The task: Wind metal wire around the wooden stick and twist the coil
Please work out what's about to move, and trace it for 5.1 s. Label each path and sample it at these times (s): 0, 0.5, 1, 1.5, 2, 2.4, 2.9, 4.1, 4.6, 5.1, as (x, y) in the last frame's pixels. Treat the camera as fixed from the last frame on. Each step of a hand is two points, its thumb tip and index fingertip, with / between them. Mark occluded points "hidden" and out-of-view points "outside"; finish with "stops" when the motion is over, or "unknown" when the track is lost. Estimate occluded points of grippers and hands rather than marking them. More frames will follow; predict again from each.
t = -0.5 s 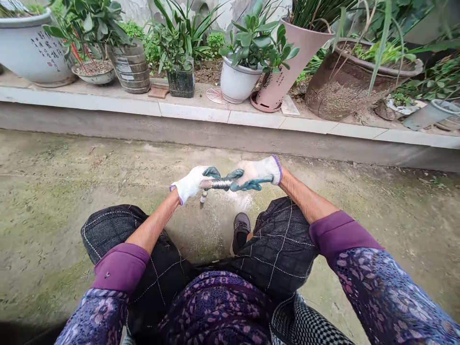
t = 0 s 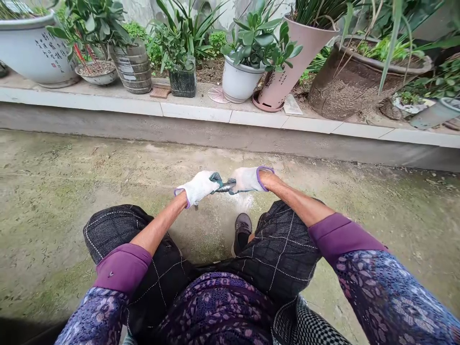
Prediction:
wooden stick with metal wire coil: (225, 165) (225, 148) (225, 131) (229, 173) (226, 161) (225, 152) (220, 155) (231, 157) (229, 152) (231, 148)
short wooden tool with metal band: (196, 205) (201, 204) (192, 177) (202, 182) (198, 189) (210, 187) (195, 187) (219, 182) (211, 184) (209, 185)
left hand: (223, 179)/(221, 176) (218, 179)/(219, 179) (212, 154)/(215, 152) (217, 171)/(221, 169) (224, 168)/(223, 167) (220, 164)/(220, 161) (216, 165)/(215, 163) (230, 160)/(227, 159) (230, 159)/(227, 159) (226, 159)/(223, 157)

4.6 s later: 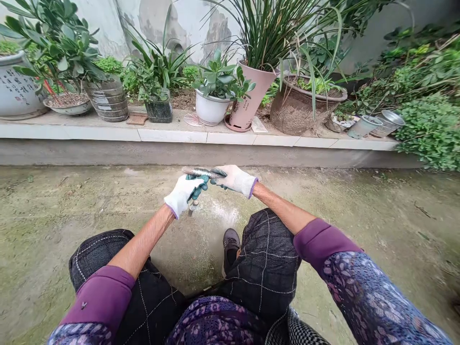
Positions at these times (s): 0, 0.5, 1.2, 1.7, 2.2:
wooden stick with metal wire coil: (207, 173) (207, 170) (211, 186) (212, 184) (213, 182)
short wooden tool with metal band: (193, 206) (190, 208) (180, 208) (183, 208) (186, 208)
left hand: (208, 180)/(205, 180) (204, 181)/(202, 179) (204, 193)/(206, 193) unknown
right hand: (213, 183)/(212, 180) (213, 178)/(212, 180) (218, 189)/(216, 194) unknown

